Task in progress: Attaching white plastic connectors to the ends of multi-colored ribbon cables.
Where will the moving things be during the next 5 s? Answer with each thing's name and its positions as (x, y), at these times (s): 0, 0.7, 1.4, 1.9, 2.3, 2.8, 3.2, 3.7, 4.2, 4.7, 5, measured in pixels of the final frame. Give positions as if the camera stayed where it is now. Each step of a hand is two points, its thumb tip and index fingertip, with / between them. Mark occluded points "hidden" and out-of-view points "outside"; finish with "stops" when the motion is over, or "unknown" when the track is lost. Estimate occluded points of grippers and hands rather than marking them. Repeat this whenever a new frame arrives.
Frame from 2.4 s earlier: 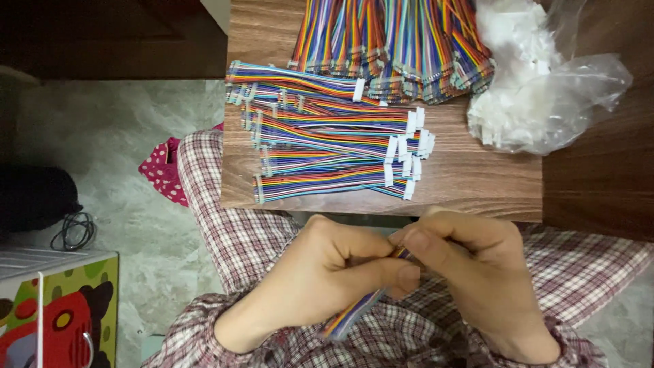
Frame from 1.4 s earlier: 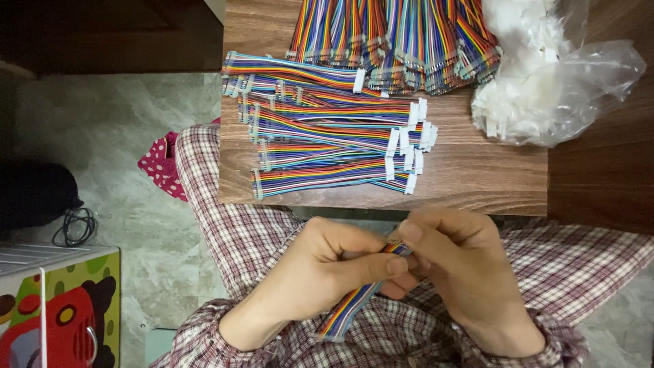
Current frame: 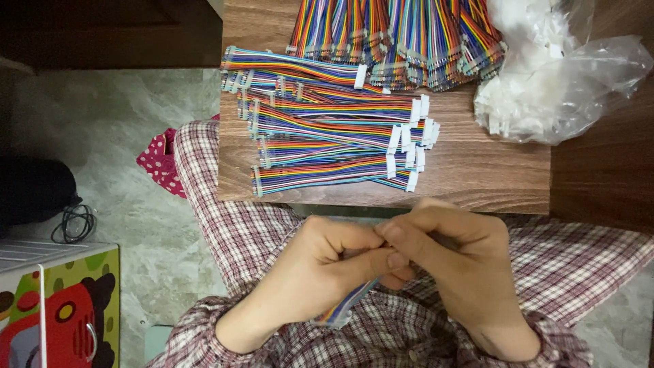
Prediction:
rainbow ribbon cable: (358, 293) (359, 239) (360, 267) (334, 276) (327, 271) (322, 270) (317, 269) (316, 272) (326, 265) (333, 256) (330, 253)
white plastic connector: hidden (420, 224) (393, 248) (407, 241) (405, 252) (402, 258) (399, 253) (394, 249) (393, 249) (404, 246) (403, 248)
white plastic connector: hidden (426, 214) hidden hidden hidden hidden hidden hidden (439, 259) (446, 253) (445, 252)
left hand: (404, 258)/(408, 276) (380, 246)/(393, 238) (393, 278)/(404, 280) (389, 272)/(386, 285) (387, 269)/(386, 281) (381, 270)/(375, 282) (379, 267)/(364, 286) (376, 266)/(361, 280) (381, 265)/(356, 282) (381, 250)/(378, 264) (381, 239)/(395, 239)
right hand: (392, 227)/(385, 234) (432, 222)/(405, 178) (408, 256)/(384, 234) (416, 252)/(404, 237) (416, 256)/(399, 241) (412, 263)/(397, 246) (409, 259)/(398, 242) (404, 256)/(395, 240) (394, 256)/(389, 245) (410, 249)/(402, 238) (408, 249)/(402, 237)

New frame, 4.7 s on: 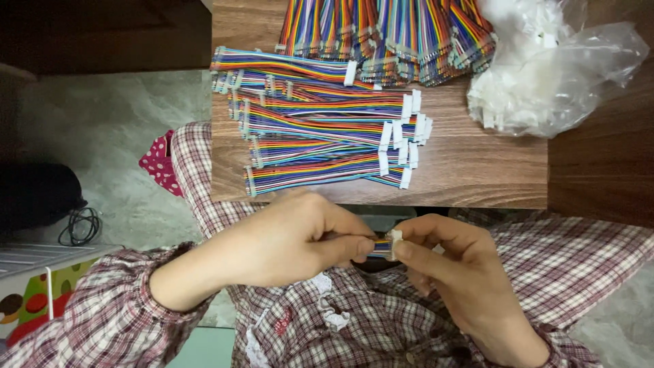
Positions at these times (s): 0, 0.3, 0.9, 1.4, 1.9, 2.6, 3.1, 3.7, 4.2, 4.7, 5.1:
rainbow ribbon cable: (322, 254) (319, 251) (324, 252) (325, 253) (320, 255) (310, 256) (321, 248) (311, 243) (314, 241) (315, 204) (327, 160)
white plastic connector: (395, 243) (395, 244) (398, 247) (400, 250) (399, 247) (394, 249) (401, 243) (389, 250) (390, 240) (401, 200) (401, 153)
left hand: (370, 247)/(368, 261) (369, 236)/(384, 236) (368, 236)/(366, 247) (360, 246)/(368, 254) (380, 241)/(380, 249) (368, 243)/(352, 259) (379, 241)/(361, 252) (373, 248)/(337, 264) (369, 245)/(351, 254) (386, 203)/(386, 213) (359, 50)/(351, 67)
right hand: (402, 245)/(394, 234) (400, 246)/(394, 234) (403, 247)/(397, 237) (408, 252)/(397, 240) (405, 249)/(398, 236) (400, 252)/(392, 240) (406, 246)/(401, 234) (389, 253)/(387, 249) (396, 243)/(387, 233) (415, 208)/(402, 204) (423, 193)/(402, 189)

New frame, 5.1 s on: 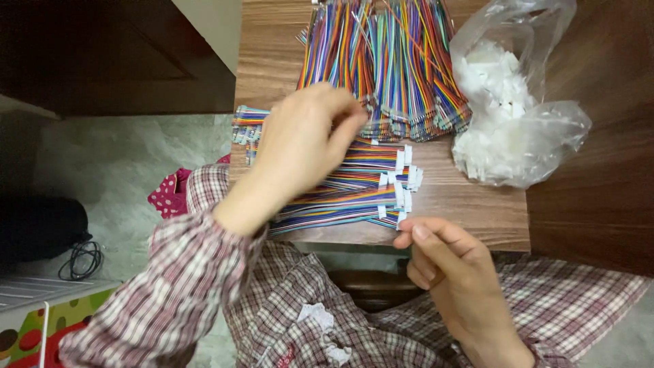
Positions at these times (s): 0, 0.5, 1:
left hand: (362, 113)/(355, 125) (345, 88)/(325, 91) (300, 77)/(302, 54)
right hand: (419, 231)/(401, 227) (381, 246)/(363, 247) (379, 247)/(362, 249)

